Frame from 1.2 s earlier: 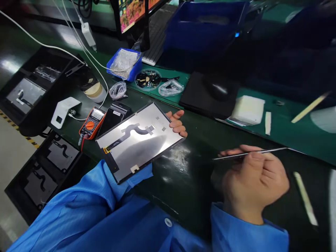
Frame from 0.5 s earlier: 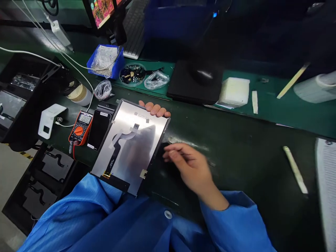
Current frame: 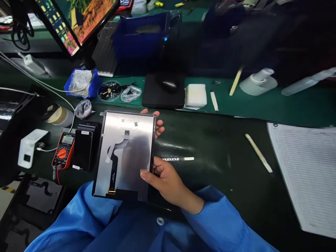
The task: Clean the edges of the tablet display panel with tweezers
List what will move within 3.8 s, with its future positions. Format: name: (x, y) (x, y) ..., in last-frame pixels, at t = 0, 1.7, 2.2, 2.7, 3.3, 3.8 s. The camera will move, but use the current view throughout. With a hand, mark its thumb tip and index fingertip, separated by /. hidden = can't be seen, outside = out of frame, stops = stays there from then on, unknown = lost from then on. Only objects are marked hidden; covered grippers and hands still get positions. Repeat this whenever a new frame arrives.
right hand: (139, 173)/(137, 168) (154, 157)/(145, 153) (154, 157)/(145, 153) (152, 159)/(147, 161) (154, 160)/(153, 167) (156, 159)/(154, 166)

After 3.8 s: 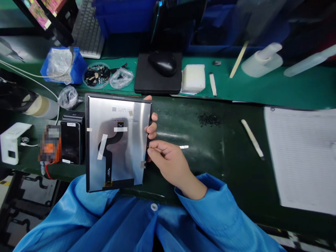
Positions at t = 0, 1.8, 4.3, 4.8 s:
tablet display panel: (118, 142) (116, 144) (116, 152) (114, 153)
right hand: (149, 149)/(147, 156) (144, 153)/(138, 151) (148, 150)/(141, 148) (142, 150)/(135, 144)

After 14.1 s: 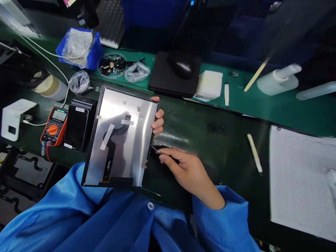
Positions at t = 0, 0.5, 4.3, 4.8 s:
metal tweezers: (159, 152) (158, 150) (164, 154) (233, 147)
left hand: (141, 102)/(156, 95) (131, 106)/(154, 98) (140, 103)/(152, 101) unknown
right hand: (161, 155)/(155, 155) (160, 153)/(155, 154) (157, 153)/(151, 151) (222, 133)/(201, 135)

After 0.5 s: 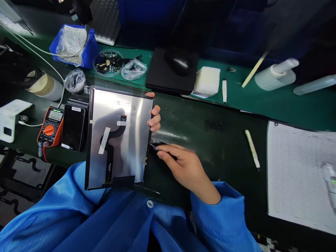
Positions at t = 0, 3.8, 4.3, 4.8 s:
metal tweezers: (156, 148) (162, 152) (231, 144) (216, 169)
left hand: (128, 105)/(151, 96) (138, 101)/(150, 99) unknown
right hand: (159, 151)/(153, 152) (155, 151)/(149, 150) (220, 130)/(199, 133) (233, 127)/(217, 130)

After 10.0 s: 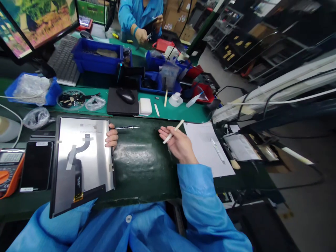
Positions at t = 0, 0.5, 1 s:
metal tweezers: (128, 128) (128, 128) (159, 117)
cream-colored wrapped pry stick: (173, 132) (186, 139) (186, 139)
right hand: (169, 128)/(166, 129) (150, 142)/(148, 140) (150, 124)/(144, 125)

